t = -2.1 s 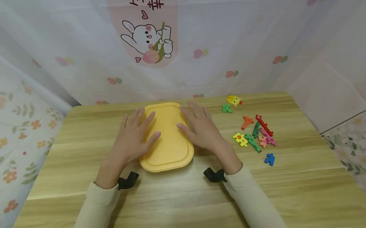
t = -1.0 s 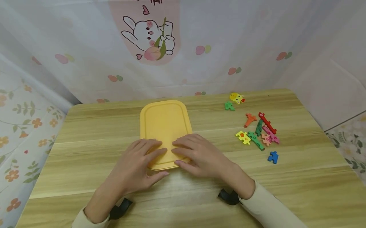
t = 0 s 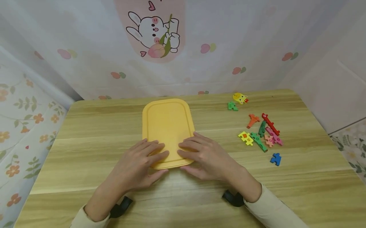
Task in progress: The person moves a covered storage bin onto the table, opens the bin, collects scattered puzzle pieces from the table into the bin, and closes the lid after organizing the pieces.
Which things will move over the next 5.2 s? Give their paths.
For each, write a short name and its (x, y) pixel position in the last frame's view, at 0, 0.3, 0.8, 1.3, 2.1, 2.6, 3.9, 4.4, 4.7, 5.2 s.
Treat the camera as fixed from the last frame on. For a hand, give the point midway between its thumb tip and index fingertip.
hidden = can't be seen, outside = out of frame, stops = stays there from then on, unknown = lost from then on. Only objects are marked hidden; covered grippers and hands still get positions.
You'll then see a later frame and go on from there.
yellow plastic lid: (169, 132) (168, 132) (169, 131) (169, 131) (169, 131) (169, 131) (167, 127) (161, 130) (160, 130) (156, 131)
left hand: (169, 164) (169, 164) (169, 164) (169, 164) (169, 165) (169, 163) (146, 132) (138, 127) (137, 128) (134, 128)
right hand: (181, 162) (181, 161) (181, 161) (181, 161) (182, 161) (194, 129) (192, 128) (188, 130) (187, 131) (191, 132)

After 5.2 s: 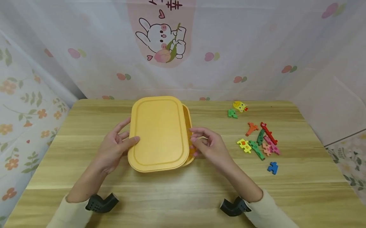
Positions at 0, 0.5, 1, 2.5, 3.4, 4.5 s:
yellow plastic lid: (158, 133) (154, 132) (149, 131) (124, 133) (118, 138) (120, 139)
left hand: (137, 128) (133, 126) (129, 126) (106, 127) (99, 134) (103, 136)

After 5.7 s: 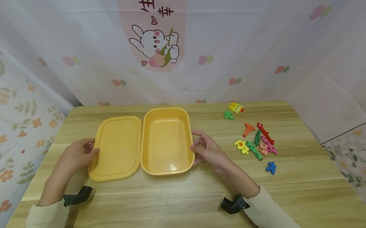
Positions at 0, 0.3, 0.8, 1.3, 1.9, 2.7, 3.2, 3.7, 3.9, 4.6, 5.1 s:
left hand: (97, 145) (97, 143) (122, 140) (127, 136) (137, 138) (144, 138) stops
right hand: (191, 140) (192, 139) (192, 139) (192, 139) (191, 139) (191, 139) (192, 138) (209, 136) (212, 135) (231, 139) (238, 145)

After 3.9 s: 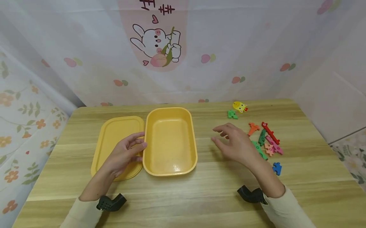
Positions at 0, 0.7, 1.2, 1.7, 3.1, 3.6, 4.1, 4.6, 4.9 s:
yellow puzzle piece with red marking: (246, 147) (246, 147) (245, 145) (246, 146) (237, 133) (222, 127) (213, 125) (205, 130) (198, 132)
right hand: (215, 135) (235, 139) (242, 145) (245, 147) (236, 131) (222, 125) (214, 125) (207, 127) (199, 128)

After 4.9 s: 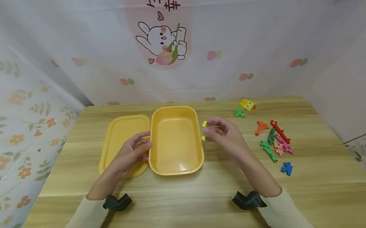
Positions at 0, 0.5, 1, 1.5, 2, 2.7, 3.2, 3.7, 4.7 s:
yellow puzzle piece with red marking: (204, 130) (197, 133) (193, 134) (188, 139) (184, 148) stops
right hand: (206, 126) (198, 128) (194, 133) (189, 140) (190, 141) (206, 132) (218, 134) (228, 135) (259, 138)

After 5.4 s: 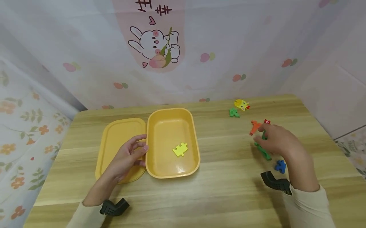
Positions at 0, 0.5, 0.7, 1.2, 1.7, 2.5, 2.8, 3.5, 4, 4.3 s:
long green puzzle piece: (264, 151) (263, 150) (263, 150) (263, 149) (262, 148) (243, 135) (239, 130) (238, 122) (229, 124) (223, 125)
right hand: (261, 135) (262, 144) (262, 145) (261, 148) (259, 146) (241, 129) (240, 124) (240, 114) (232, 117) (227, 118)

